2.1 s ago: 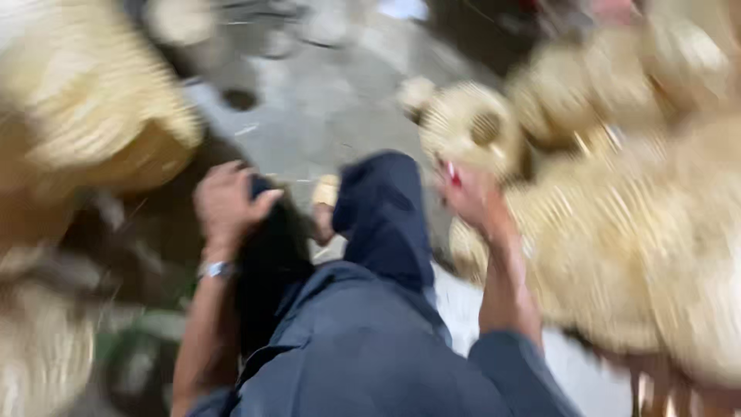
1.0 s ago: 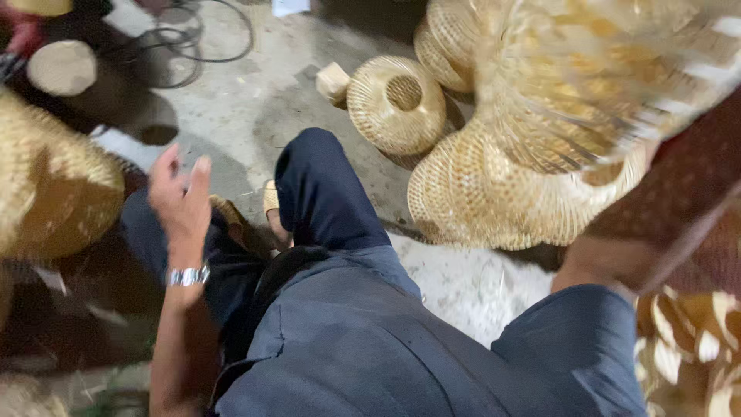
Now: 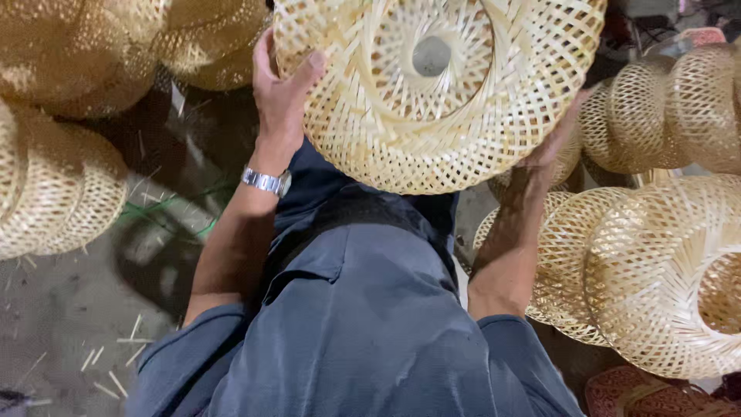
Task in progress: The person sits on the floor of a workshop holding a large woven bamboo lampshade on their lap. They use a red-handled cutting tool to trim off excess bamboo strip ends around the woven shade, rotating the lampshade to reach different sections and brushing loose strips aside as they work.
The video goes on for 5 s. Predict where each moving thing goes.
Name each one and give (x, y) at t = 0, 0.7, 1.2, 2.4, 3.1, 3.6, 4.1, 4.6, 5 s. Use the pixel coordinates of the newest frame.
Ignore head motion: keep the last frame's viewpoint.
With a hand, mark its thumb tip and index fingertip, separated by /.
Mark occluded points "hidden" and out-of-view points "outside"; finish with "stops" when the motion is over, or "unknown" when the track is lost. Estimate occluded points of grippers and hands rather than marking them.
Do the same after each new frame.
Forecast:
large woven bamboo lampshade: (438, 64) (402, 71) (393, 59) (345, 23) (339, 54) (309, 31) (307, 32) stops
red-handled knife: hidden (508, 139) (503, 128) (483, 107) (469, 126) (461, 141) (450, 128) (450, 111) (450, 95)
left hand: (317, 63)/(281, 27) (282, 88)/(259, 42) (297, 75)/(245, 31) (119, 40)/(176, 10) (276, 57)/(284, 29) outside unknown
right hand: (579, 97)/(547, 60) (536, 99)/(526, 61) (516, 85)/(502, 100) (494, 66)/(479, 68) (439, 100)/(457, 67) (458, 100)/(455, 80) (439, 101)/(456, 55) (429, 92)/(440, 52) (421, 86)/(473, 16)

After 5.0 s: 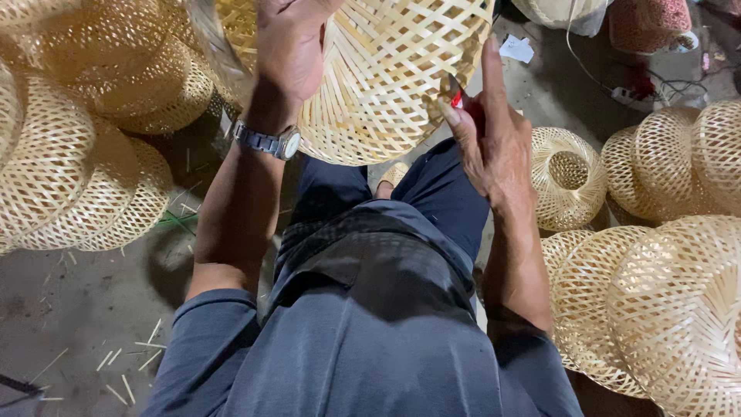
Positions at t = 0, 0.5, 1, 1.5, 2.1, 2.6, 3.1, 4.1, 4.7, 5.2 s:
large woven bamboo lampshade: (345, 49) (347, 49) (324, 49) (329, 45) (350, 52) (348, 63) (345, 66) (352, 79) (361, 76) (357, 59)
red-handled knife: (472, 118) (475, 119) (479, 129) (481, 162) (467, 129) (471, 155) (446, 162) (479, 128) (512, 132) (469, 183)
left hand: outside outside/(338, 4) (371, 1)/outside outside (351, 32)/outside (344, 21)/outside (359, 29)/outside (389, 41)/(393, 35) (369, 28)/(377, 8) (334, 17)/outside
right hand: (445, 109)/(495, 48) (433, 111)/(456, 59) (433, 116)/(434, 83) (480, 103)/(489, 76) (435, 95)/(452, 58) (436, 131)/(447, 93) (418, 147)/(427, 105) (458, 128)/(448, 87) (473, 110)/(488, 78) (485, 128)/(476, 102)

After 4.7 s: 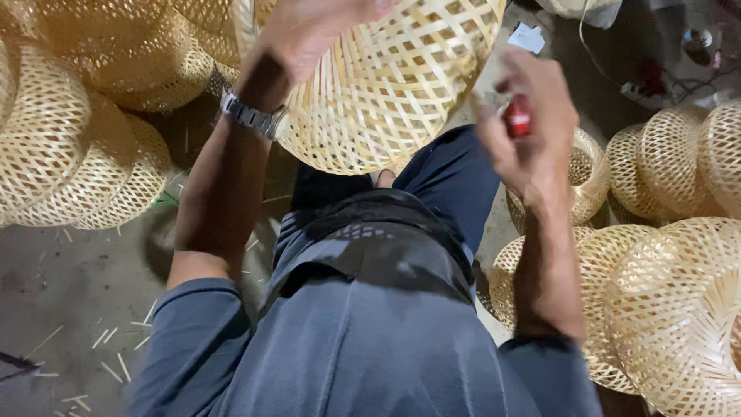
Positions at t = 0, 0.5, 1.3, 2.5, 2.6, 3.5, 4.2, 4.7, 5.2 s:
large woven bamboo lampshade: (368, 60) (365, 42) (374, 36) (251, 66) (237, 65) (277, 48) (256, 35) (290, 36) (294, 35)
red-handled knife: (521, 125) (473, 176) (472, 135) (421, 141) (419, 134) (434, 115) (430, 146) (470, 121) (439, 106)
left hand: (379, 9)/outside outside (306, 9)/outside (213, 47)/(220, 46) (212, 51)/(209, 52) (287, 36)/outside (312, 31)/(273, 19) (301, 11)/outside (329, 2)/outside
right hand: (482, 100)/(500, 67) (493, 120)/(485, 92) (441, 123)/(496, 53) (371, 152)/(341, 102) (371, 144)/(338, 95) (400, 102)/(441, 33) (379, 114)/(380, 71) (441, 88)/(478, 41) (406, 95)/(458, 24)

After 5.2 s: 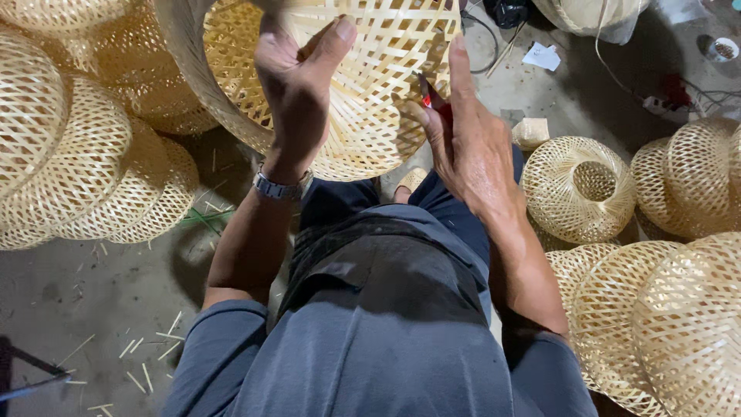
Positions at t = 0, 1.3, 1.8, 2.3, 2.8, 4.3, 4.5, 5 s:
large woven bamboo lampshade: (313, 60) (381, 46) (360, 63) (358, 62) (351, 59) (359, 47) (331, 27) (281, 16)
red-handled knife: (452, 122) (466, 174) (468, 153) (470, 142) hidden (447, 187) (443, 168) (439, 157)
left hand: (345, 30)/(349, 14) (305, 1)/(309, 23) outside/(297, 4) outside/(291, 6) outside/(299, 19) outside (321, 22)/(312, 24) (333, 58)/(316, 49)
right hand: (419, 113)/(468, 45) (472, 117)/(473, 87) (439, 141)/(485, 81) (433, 126)/(470, 71) (407, 153)/(425, 110) (444, 128)/(463, 85) (457, 103)/(474, 59) (467, 82)/(470, 44)

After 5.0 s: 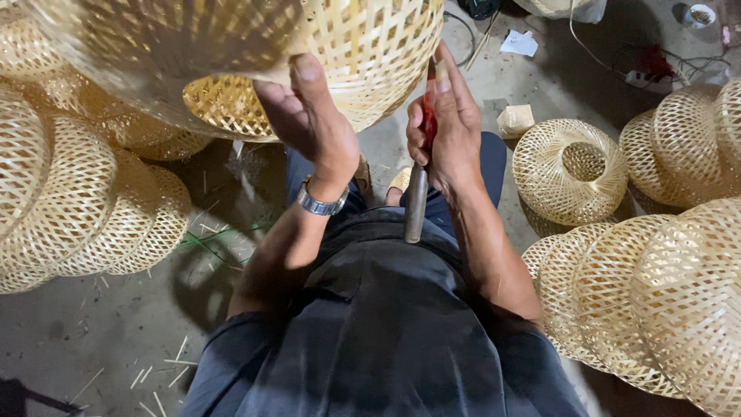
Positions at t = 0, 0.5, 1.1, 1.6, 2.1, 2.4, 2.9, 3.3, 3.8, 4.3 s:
large woven bamboo lampshade: (249, 35) (258, 62) (343, 27) (343, 21) (344, 27) (344, 27) (356, 28) (339, 26) (308, 64) (311, 77)
red-handled knife: (423, 156) (424, 153) (439, 167) (427, 168) (454, 169) (456, 169) (457, 146) (455, 121) (440, 130) (439, 146)
left hand: (304, 71)/(288, 63) (311, 77)/(295, 55) outside outside outside outside outside (290, 10)/(304, 30) (334, 105)/(310, 114) (312, 111)/(310, 103)
right hand: (441, 80)/(441, 42) (442, 71)/(452, 42) (463, 97)/(427, 107) (433, 103)/(408, 101) (453, 104)/(447, 86) (448, 110)/(444, 82) (434, 108)/(444, 74) (439, 77)/(431, 49) (413, 112)/(415, 50) (397, 138)/(408, 85)

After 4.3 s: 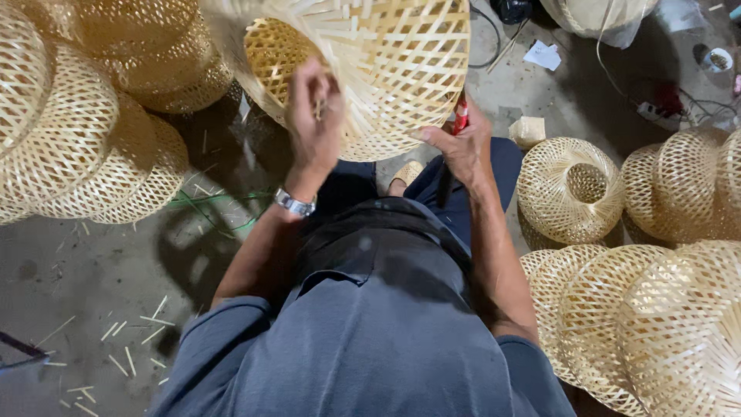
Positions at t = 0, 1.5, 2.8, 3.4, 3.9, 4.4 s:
large woven bamboo lampshade: (338, 52) (330, 48) (311, 35) (348, 40) (358, 26) (365, 16)
red-handled knife: (454, 145) (449, 143) (445, 134) (471, 174) (433, 165) (465, 149)
left hand: (335, 87)/(331, 79) outside (331, 11)/outside outside unknown
right hand: (414, 130)/(433, 78) (433, 130)/(459, 78) (423, 116)/(474, 54) (472, 113)/(494, 71) (457, 99)/(422, 110) (458, 108)/(459, 93)

